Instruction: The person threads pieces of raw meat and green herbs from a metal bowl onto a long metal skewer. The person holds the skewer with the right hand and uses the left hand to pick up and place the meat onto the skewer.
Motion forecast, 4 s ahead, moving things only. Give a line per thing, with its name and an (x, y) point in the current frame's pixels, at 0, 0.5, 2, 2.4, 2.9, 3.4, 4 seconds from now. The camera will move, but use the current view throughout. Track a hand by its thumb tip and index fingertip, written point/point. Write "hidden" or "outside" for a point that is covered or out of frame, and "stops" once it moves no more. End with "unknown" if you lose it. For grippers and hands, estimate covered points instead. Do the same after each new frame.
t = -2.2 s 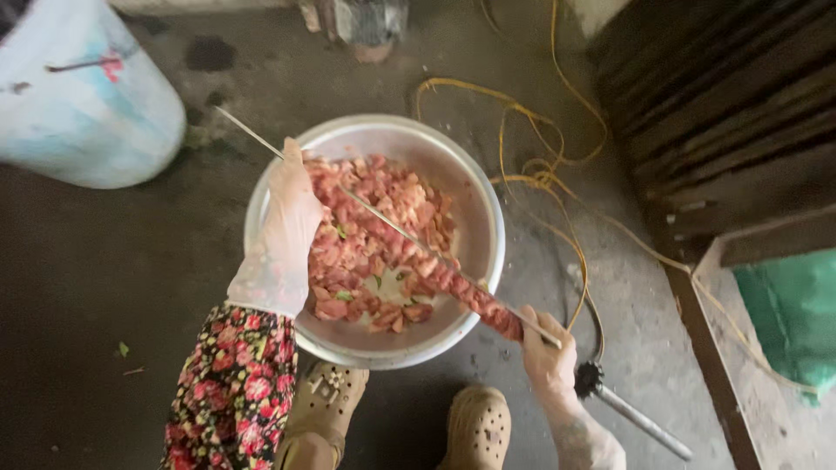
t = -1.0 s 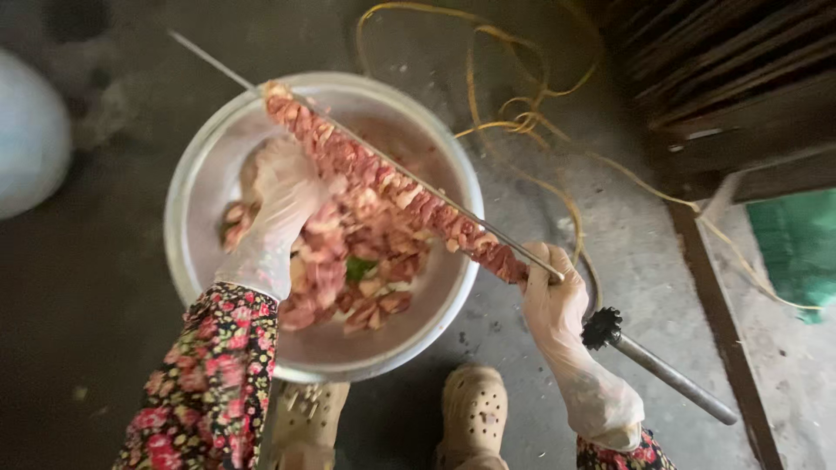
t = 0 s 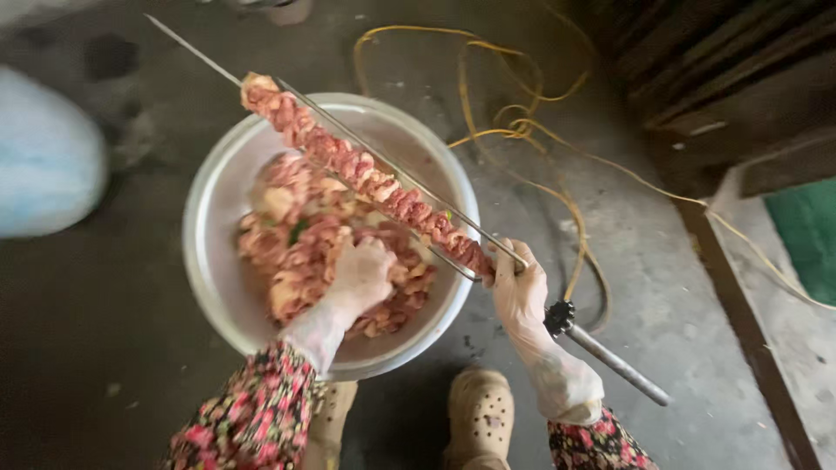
long pronged metal skewer: (411, 211) (391, 230) (387, 214) (413, 237) (414, 246) (415, 247) (386, 253)
left hand: (382, 287)/(384, 270) (324, 190)/(335, 188) (299, 131)/(320, 137) (224, 104)/(256, 111) (242, 143)/(271, 158) (302, 212)/(289, 205) (346, 312)/(357, 302)
right hand: (503, 246)/(490, 251) (483, 252)/(473, 254) (492, 253)/(476, 265) (504, 268)/(491, 273) (497, 273)/(487, 279) (486, 265)/(482, 265) (450, 279)/(448, 266)

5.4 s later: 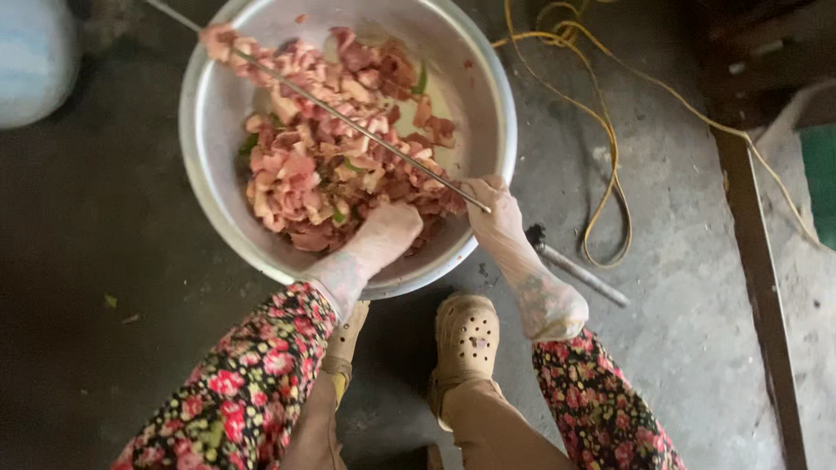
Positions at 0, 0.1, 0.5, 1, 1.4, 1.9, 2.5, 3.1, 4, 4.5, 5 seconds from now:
long pronged metal skewer: (392, 153) (393, 151) (389, 151) (427, 156) (448, 164) (444, 150) (397, 143) (394, 143) (408, 156) stops
raw meat piece: hidden hidden (354, 203) (234, 77) (242, 88) hidden hidden hidden hidden hidden hidden
raw meat piece: hidden hidden hidden hidden hidden hidden (311, 164) (301, 150) (231, 59) (235, 38) (242, 35)
left hand: (399, 222)/(408, 219) (385, 214)/(388, 210) (356, 205)/(348, 199) (232, 66)/(237, 49) (251, 106)/(245, 74) (247, 158)/(254, 143) (309, 163)/(307, 159) (302, 150)/(305, 141) (238, 64)/(237, 49) (239, 26)/(252, 24) (242, 40)/(251, 38)
right hand: (467, 193)/(463, 181) (466, 194)/(462, 183) (469, 196)/(462, 183) (531, 163)/(521, 174) (566, 171)/(549, 189) (560, 173)/(545, 186) (476, 184)/(474, 181) (474, 194)/(467, 184) stops

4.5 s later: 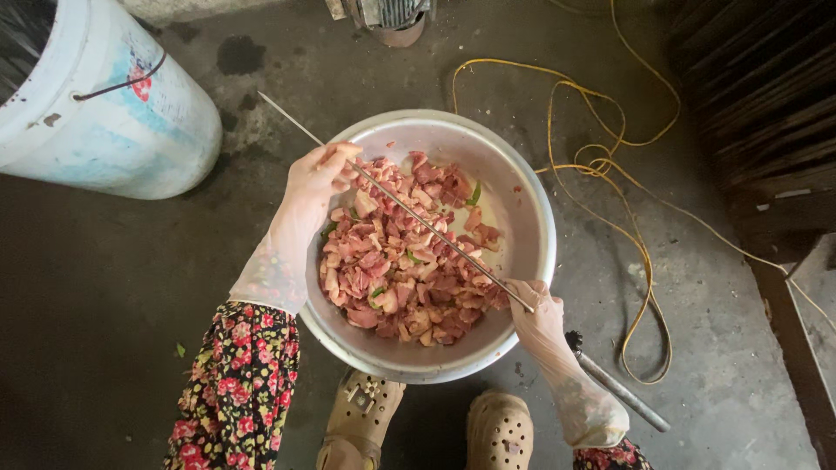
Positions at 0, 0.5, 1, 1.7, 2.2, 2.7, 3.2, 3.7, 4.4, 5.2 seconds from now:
long pronged metal skewer: (457, 253) (456, 254) (456, 255) (458, 257) (453, 253) (440, 248) (451, 254) (456, 254) (447, 251) (451, 260)
raw meat piece: (340, 159) (345, 157) (333, 147) (352, 161) (385, 186) (414, 218) stops
raw meat piece: hidden hidden hidden hidden hidden hidden (342, 195) (336, 154) (346, 163) (395, 206)
left hand: (346, 152)/(354, 150) (345, 161)/(350, 159) (327, 157)/(335, 143) (355, 160)/(354, 151) (388, 194)/(394, 187) (403, 291)/(405, 295) (345, 197)/(350, 189) (338, 153)/(343, 153) (347, 161)/(352, 149) (399, 287)/(398, 283)

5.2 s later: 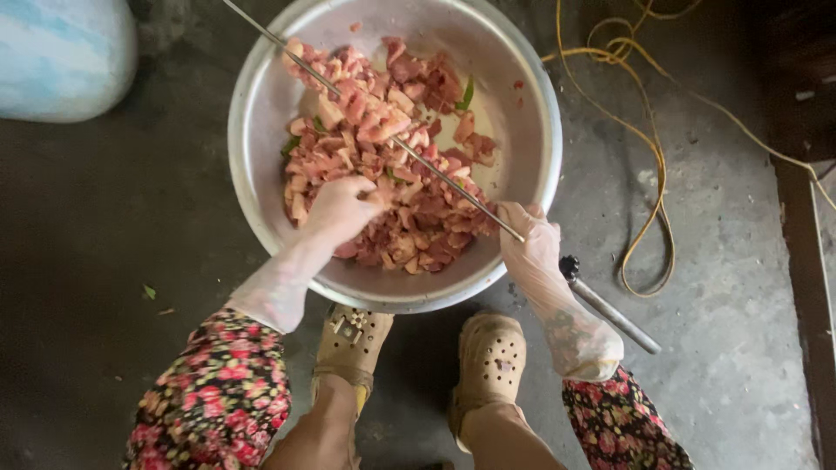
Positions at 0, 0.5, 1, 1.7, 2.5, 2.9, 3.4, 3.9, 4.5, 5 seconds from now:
raw meat piece: (378, 197) (287, 73) (291, 57) (315, 76) (350, 101) (350, 101) hidden hidden hidden hidden
fatty raw meat slice: hidden hidden hidden hidden (342, 230) (325, 158) (303, 100) (277, 65) (292, 77) (287, 61)
left hand: (379, 208)/(378, 203) (285, 72)/(291, 58) (281, 56)/(285, 42) (318, 96)/(322, 69) (344, 241)/(345, 237) (318, 149)/(324, 145) (300, 102)/(298, 87) (280, 57)/(275, 43) (273, 72)/(274, 56) (271, 65)/(269, 51)

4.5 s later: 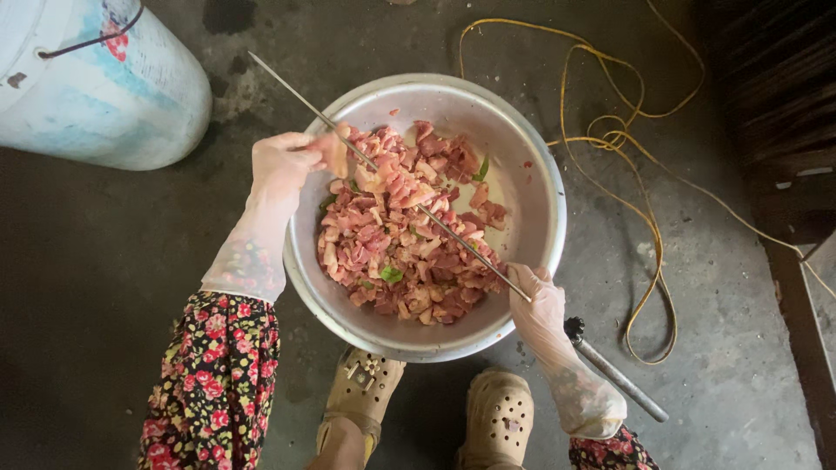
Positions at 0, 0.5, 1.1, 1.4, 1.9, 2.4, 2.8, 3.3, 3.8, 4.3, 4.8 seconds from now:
fatty raw meat slice: (332, 151) (331, 140) (335, 138) (333, 141) (378, 168) (378, 176) stops
left hand: (318, 148)/(320, 136) (318, 144)/(318, 133) (321, 136)/(328, 117) (327, 133)/(337, 123) (358, 163)/(375, 153) (372, 239)/(380, 237) (359, 238)/(363, 229) (369, 236)/(375, 232) (356, 229)/(356, 222) (352, 223)/(359, 217) (382, 219)/(376, 215)

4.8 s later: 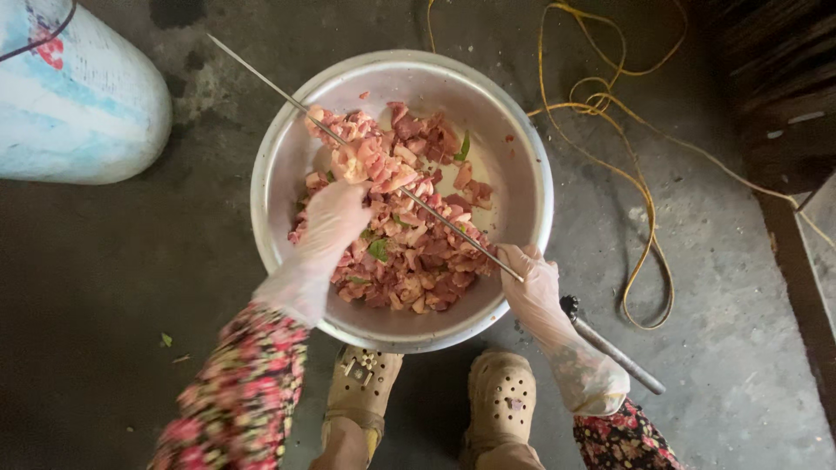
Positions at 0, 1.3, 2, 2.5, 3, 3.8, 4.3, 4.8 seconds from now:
raw meat piece: hidden (308, 100) (307, 109) (346, 124) hidden hidden hidden hidden
raw meat piece: hidden hidden hidden hidden (306, 193) (308, 109) (325, 127) hidden
left hand: (361, 207)/(355, 203) (316, 102)/(318, 93) (308, 105)/(321, 103) (340, 130)/(329, 103) (301, 171)/(305, 167) (298, 103)/(308, 97) (324, 123)/(335, 114) (324, 217)/(322, 214)

